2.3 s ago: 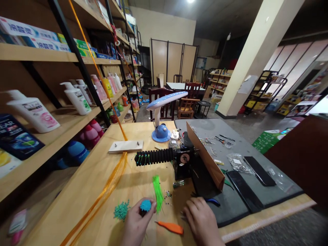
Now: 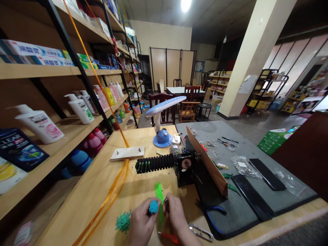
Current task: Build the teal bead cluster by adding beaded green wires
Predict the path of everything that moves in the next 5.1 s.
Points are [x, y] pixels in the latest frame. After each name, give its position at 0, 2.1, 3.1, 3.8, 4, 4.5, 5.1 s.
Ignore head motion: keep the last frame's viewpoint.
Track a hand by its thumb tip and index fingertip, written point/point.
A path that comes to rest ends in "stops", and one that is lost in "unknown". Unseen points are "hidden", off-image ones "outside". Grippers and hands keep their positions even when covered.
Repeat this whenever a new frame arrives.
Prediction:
teal bead cluster: [153, 207] [148, 209] [146, 219] [138, 215] [137, 214] [139, 215] [138, 218]
green lighter: [166, 201] hidden hidden [184, 191] stops
left hand: [158, 205]/[161, 203] [157, 205]/[152, 209] [156, 217]/[157, 213] [151, 212]/[150, 214] [150, 211]/[149, 213] [151, 212]/[150, 211] [151, 216]/[147, 221]
right hand: [167, 189]/[164, 211] [168, 208]/[160, 198] [164, 210]/[160, 210] [156, 214]/[152, 214] [156, 213]/[152, 214] [155, 212]/[152, 213] [154, 216]/[150, 218]

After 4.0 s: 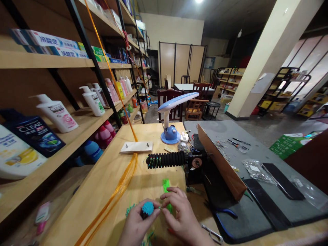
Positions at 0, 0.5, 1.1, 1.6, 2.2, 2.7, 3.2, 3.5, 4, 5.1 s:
teal bead cluster: [148, 208] [150, 209] [149, 212] [147, 218] [114, 242] outside [110, 237] [120, 209] [130, 196] [133, 203]
left hand: [161, 207]/[159, 208] [161, 208]/[159, 207] [161, 212]/[157, 216] [158, 215]/[156, 222] [128, 234]/[125, 241] outside [118, 232]/[118, 239] [124, 209]/[125, 215] [129, 202]/[132, 205] [144, 203]/[138, 212]
right hand: [166, 210]/[162, 210] [165, 209]/[162, 209] [163, 212]/[160, 213] [163, 218]/[159, 216] [174, 213]/[169, 214] [169, 217]/[165, 220] [168, 221]/[162, 224] [166, 225]/[160, 229] [168, 225]/[161, 230] [143, 212]/[146, 220]

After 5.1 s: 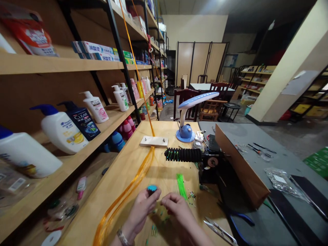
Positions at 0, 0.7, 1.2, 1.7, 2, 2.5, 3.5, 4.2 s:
teal bead cluster: [152, 189] [156, 205] [155, 208] [148, 204] [153, 198] [149, 193] [164, 209] [169, 204]
beaded green wire: [159, 202] [162, 204] [160, 205] [159, 206] [162, 211] [164, 218] [169, 210] [175, 203]
left hand: [162, 190]/[156, 197] [168, 208]/[161, 213] [166, 212]/[159, 217] [160, 203]/[159, 205] [166, 198]/[160, 206] [161, 192]/[156, 202] [175, 213]/[168, 218] [177, 203]/[174, 208]
right hand: [160, 198]/[162, 206] [162, 200]/[166, 206] [161, 198]/[163, 205] [158, 204]/[162, 212] [160, 213]/[162, 220] [163, 220]/[166, 227] [170, 205]/[173, 211] [176, 197]/[176, 207]

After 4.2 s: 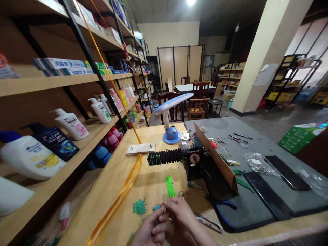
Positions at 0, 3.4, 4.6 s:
teal bead cluster: [157, 208] [175, 185] [175, 185]
green lighter: [193, 184] [188, 192] [189, 192]
left hand: [165, 204]/[163, 210] [185, 183]/[180, 192] [186, 183]/[180, 192]
right hand: [162, 199]/[164, 208] [188, 180]/[187, 193] [188, 179]/[186, 195]

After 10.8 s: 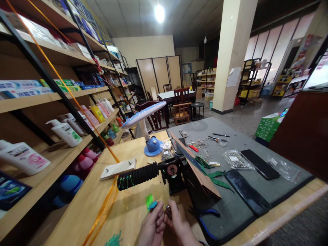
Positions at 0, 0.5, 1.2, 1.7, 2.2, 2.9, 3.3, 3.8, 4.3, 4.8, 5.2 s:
teal bead cluster: [153, 206] [153, 206] [153, 205] [153, 206] [153, 206] [154, 205] [153, 206] [154, 208] [153, 210] [148, 217] [137, 229]
green lighter: [168, 209] [168, 208] [168, 208] [168, 208] [167, 208] [168, 209] [172, 203] [177, 198] [176, 198] [175, 198] [176, 203]
left hand: [163, 201]/[158, 212] [163, 202]/[159, 212] [163, 202]/[158, 213] [163, 201]/[158, 211] [162, 202]/[159, 212] [163, 202]/[159, 212] [162, 201]/[157, 211] [162, 205]/[158, 209] [161, 207]/[158, 210] [154, 215]/[155, 215] [143, 227]/[145, 239]

